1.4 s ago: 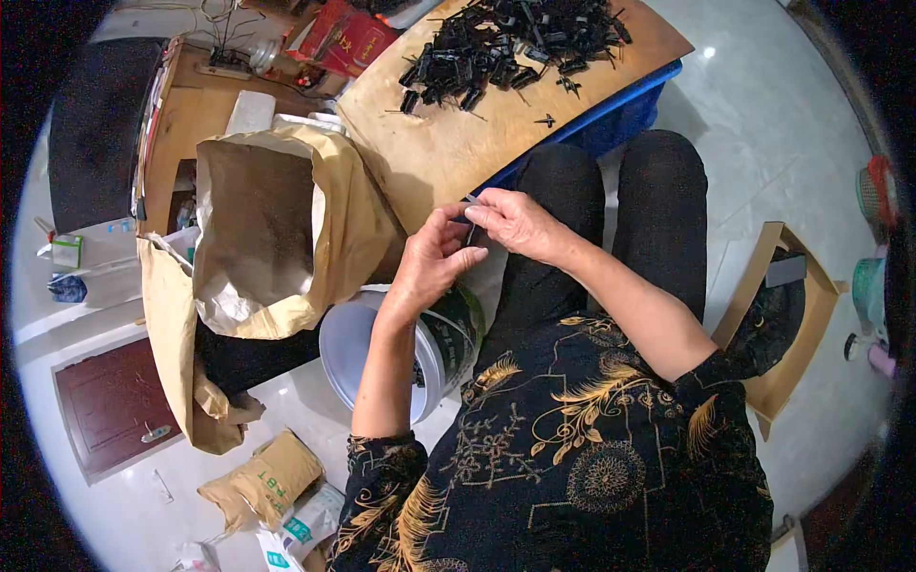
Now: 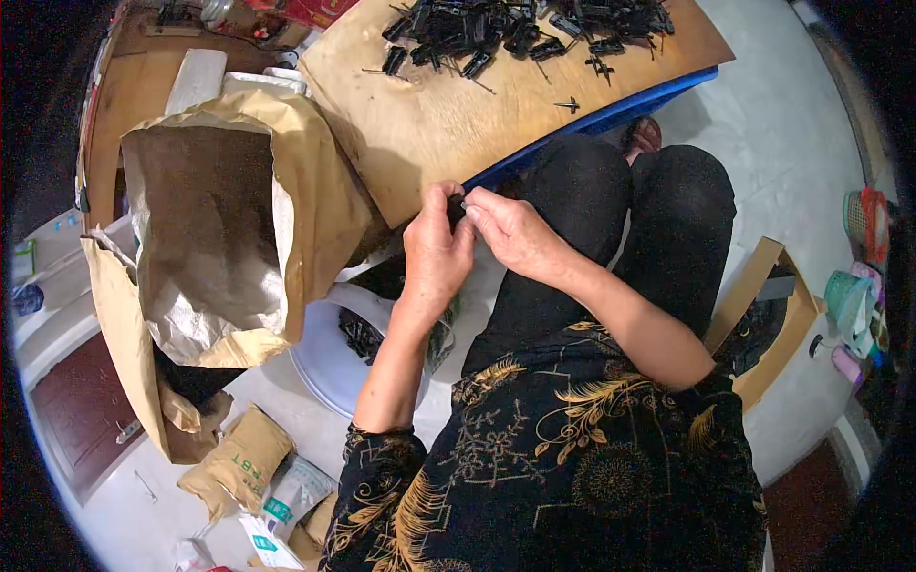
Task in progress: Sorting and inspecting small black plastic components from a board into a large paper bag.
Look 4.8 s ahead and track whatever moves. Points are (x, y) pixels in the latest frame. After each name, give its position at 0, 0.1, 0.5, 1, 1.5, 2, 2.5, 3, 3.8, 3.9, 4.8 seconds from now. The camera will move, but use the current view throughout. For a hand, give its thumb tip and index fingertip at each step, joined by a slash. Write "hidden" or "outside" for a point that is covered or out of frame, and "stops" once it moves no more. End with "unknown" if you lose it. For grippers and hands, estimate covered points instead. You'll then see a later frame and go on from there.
small metal trimming blade: (467, 204) (467, 201) (476, 201) (491, 201) (474, 206) (472, 207) (470, 205) (474, 195) (473, 201) stops
black plastic component: (455, 209) (455, 207) (460, 225) (484, 226) (463, 209) (466, 202) (470, 200) (469, 191) (470, 196) (469, 195) hidden
left hand: (466, 218)/(455, 191) (465, 216)/(454, 189) (470, 240)/(469, 189) (487, 248)/(481, 195) (467, 222)/(462, 186) (466, 217)/(461, 182) (467, 212)/(465, 179) (475, 208)/(472, 176) (470, 210)/(466, 180) (469, 211)/(466, 180) (397, 70)/(383, 63)
right hand: (472, 210)/(473, 212) (472, 209)/(471, 208) (480, 208)/(456, 203) (485, 228)/(464, 224) (479, 210)/(460, 203) (476, 209)/(460, 199) (475, 206)/(460, 192) (481, 197)/(466, 189) (477, 202)/(463, 195) (476, 202)/(464, 195) (474, 212)/(464, 201)

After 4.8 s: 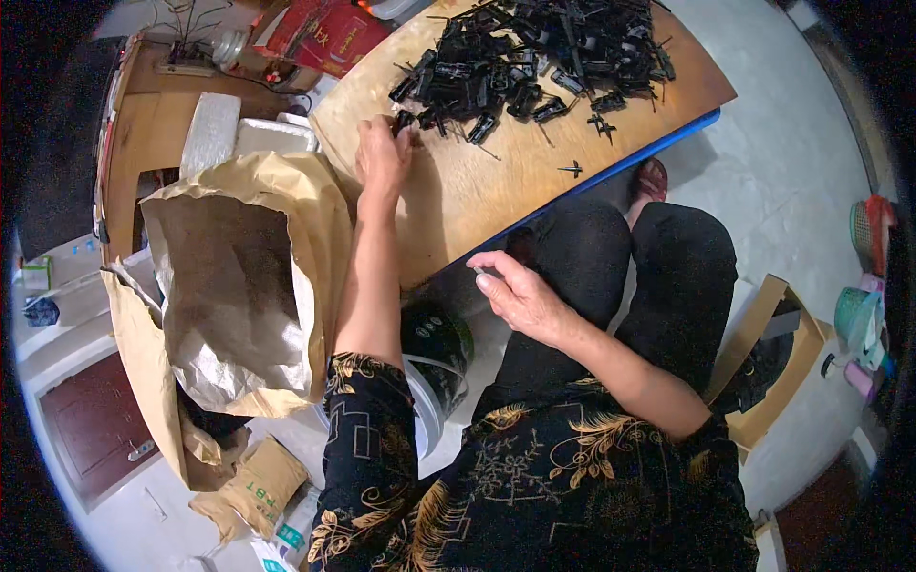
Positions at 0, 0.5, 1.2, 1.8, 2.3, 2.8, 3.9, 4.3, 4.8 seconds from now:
small metal trimming blade: (479, 272) (491, 250) (500, 259) (505, 251) (481, 269) (483, 263) (509, 255) (513, 255) (502, 262)
black plastic component: (402, 123) (455, 219) (494, 286) (493, 294) (472, 273) (475, 267) (478, 300) (489, 309) (495, 311)
left hand: (404, 131)/(390, 123) (456, 224)/(443, 209) (480, 284)/(476, 258) (499, 294)/(487, 264) (481, 280)/(471, 251) (483, 276)/(476, 250) (454, 291)/(450, 257) (468, 301)/(464, 264) (495, 308)/(485, 272)
right hand: (482, 279)/(472, 267) (476, 277)/(483, 235) (488, 285)/(479, 250) (491, 263)/(484, 255) (488, 274)/(476, 254) (486, 269)/(477, 250) (501, 283)/(489, 280) (499, 284)/(487, 274) (484, 282)/(489, 291)

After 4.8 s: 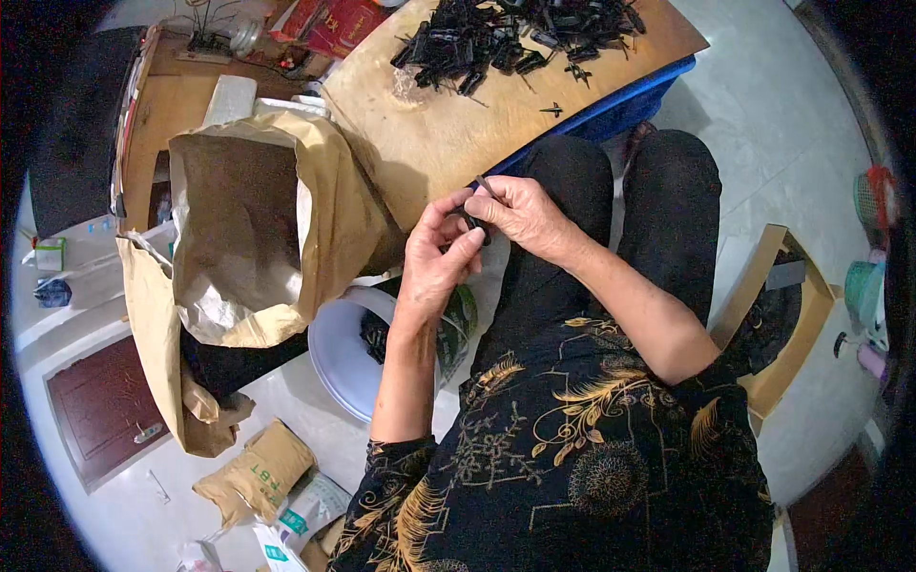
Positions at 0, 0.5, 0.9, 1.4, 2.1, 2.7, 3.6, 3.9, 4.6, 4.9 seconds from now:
small metal trimming blade: (484, 186) (458, 215) (456, 218) (451, 236) (491, 183) (502, 168) (471, 210) stops
black plastic component: (472, 220) (447, 218) (445, 219) (372, 289) hidden hidden hidden hidden hidden hidden
black plastic component: (471, 83) (471, 83) (471, 83) (471, 83) (471, 83) (456, 142) (471, 229) (456, 221) (459, 206) (458, 208)
left hand: (478, 230)/(470, 200) (464, 229)/(452, 208) (459, 226)/(445, 209) (386, 292)/(369, 277) (464, 118)/(473, 96) (462, 162)/(460, 165) (481, 237)/(456, 224) (472, 235)/(452, 214) (466, 220)/(460, 195) (463, 218)/(460, 191)
right hand: (467, 203)/(474, 217) (464, 215)/(469, 226) (461, 218)/(466, 222) (453, 238)/(457, 239) (486, 189)/(485, 196) (492, 174)/(486, 171) (476, 213)/(466, 211) (474, 213)/(461, 205) (471, 210)/(462, 200) (472, 206)/(461, 202)

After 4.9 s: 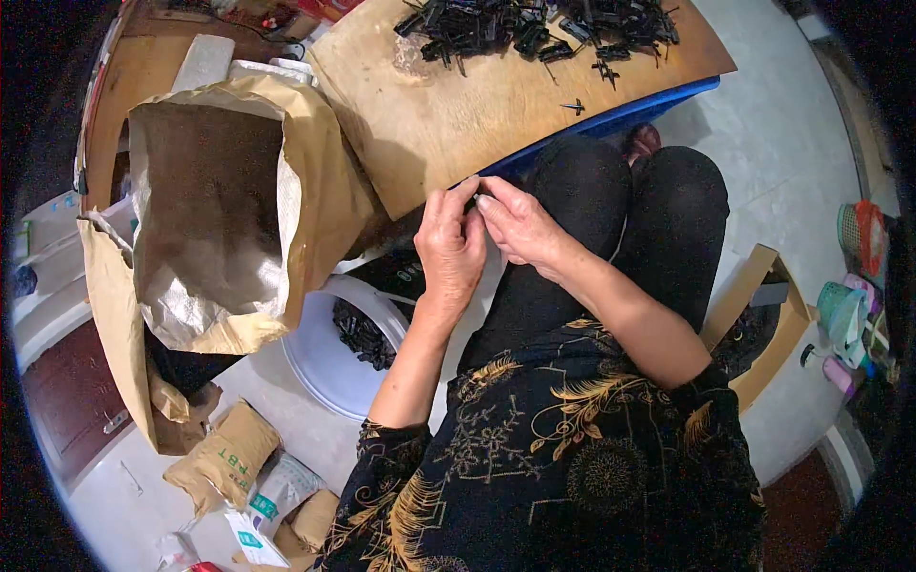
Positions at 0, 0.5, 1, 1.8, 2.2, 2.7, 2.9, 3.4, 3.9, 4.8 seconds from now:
small metal trimming blade: (477, 199) (474, 200) (479, 196) (473, 194) (493, 186) (509, 188) (502, 190) (470, 206) (481, 192) (489, 183)
black plastic component: (471, 202) (469, 198) (477, 191) (470, 197) (445, 212) (506, 235) (494, 229) (463, 210) (472, 188) hidden
left hand: (470, 210)/(472, 182) (477, 209)/(466, 184) (483, 207)/(475, 179) (467, 204)/(467, 178) (432, 211)/(421, 181) (487, 228)/(479, 189) (502, 233)/(490, 188) (476, 218)/(469, 196) (478, 198)/(468, 178) (422, 102)/(423, 117)
right hand: (483, 199)/(468, 192) (480, 203)/(465, 193) (484, 198)/(470, 188) (477, 195)/(463, 186) (481, 204)/(472, 203) (492, 212)/(490, 214) (480, 209)/(481, 214) (476, 210)/(475, 221) (485, 193)/(481, 194) (485, 190)/(481, 188)

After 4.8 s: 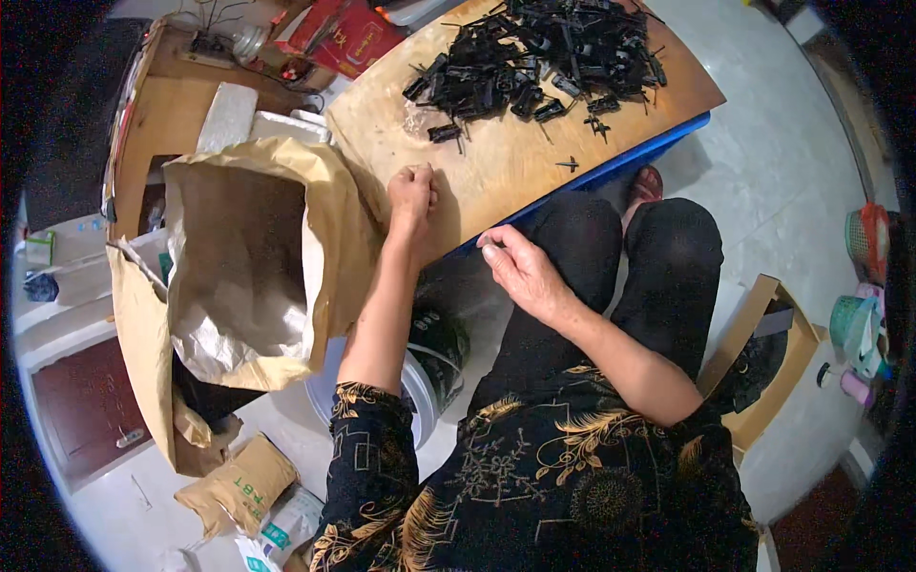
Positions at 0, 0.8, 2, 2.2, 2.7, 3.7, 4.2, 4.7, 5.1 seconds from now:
small metal trimming blade: (490, 243) (489, 241) (494, 254) (490, 258) (477, 264) (488, 257) (496, 251) (479, 259) (465, 281)
black plastic component: hidden hidden hidden hidden hidden (431, 324) (455, 339) hidden hidden
black plastic component: (444, 133) (449, 135) (493, 308) (481, 301) (464, 274) (438, 297) (511, 324) (480, 308) (445, 302)
left hand: (429, 164)/(431, 179) (457, 147)/(447, 136) (481, 281)/(471, 281) (478, 279)/(470, 271) (476, 273)/(472, 252) (428, 274)/(418, 246) (466, 284)/(471, 254) (482, 296)/(471, 263) (471, 292)/(461, 274)
right hand: (486, 250)/(483, 247) (486, 251)/(482, 246) (487, 263)/(482, 267) (485, 265)/(475, 263) (481, 268)/(471, 252) (477, 267)/(471, 260) (484, 271)/(485, 276) (474, 278)/(481, 284) (471, 284)/(476, 290)

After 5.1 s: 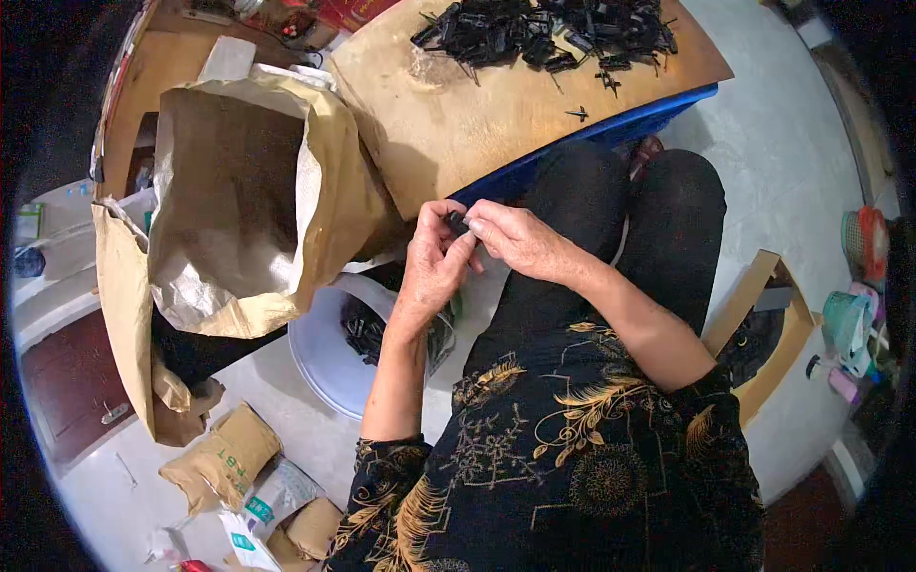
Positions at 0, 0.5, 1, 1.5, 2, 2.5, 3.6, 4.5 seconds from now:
small metal trimming blade: (468, 222) (455, 235) (482, 217) (490, 210) (500, 201) (494, 199) (503, 187) (481, 212)
black plastic component: (455, 222) (445, 243) (329, 302) hidden hidden hidden hidden hidden
bunch of black plastic components: (475, 36) (475, 36) (475, 36) (475, 36) (476, 43) (477, 74) stops
black plastic component: hidden hidden hidden hidden hidden hidden (495, 230) (471, 210)
left hand: (474, 233)/(464, 214) (456, 247)/(443, 228) (343, 307)/(331, 292) (377, 269)/(365, 261) (488, 23)/outside (438, 71)/(439, 62) (491, 231)/(491, 208) (481, 225)/(469, 198)
right hand: (475, 224)/(478, 233) (460, 242)/(463, 240) (482, 223)/(480, 219) (488, 217)/(486, 213) (496, 210)/(494, 208) (491, 209)/(491, 205) (500, 196)/(492, 213) (488, 211)/(488, 216)

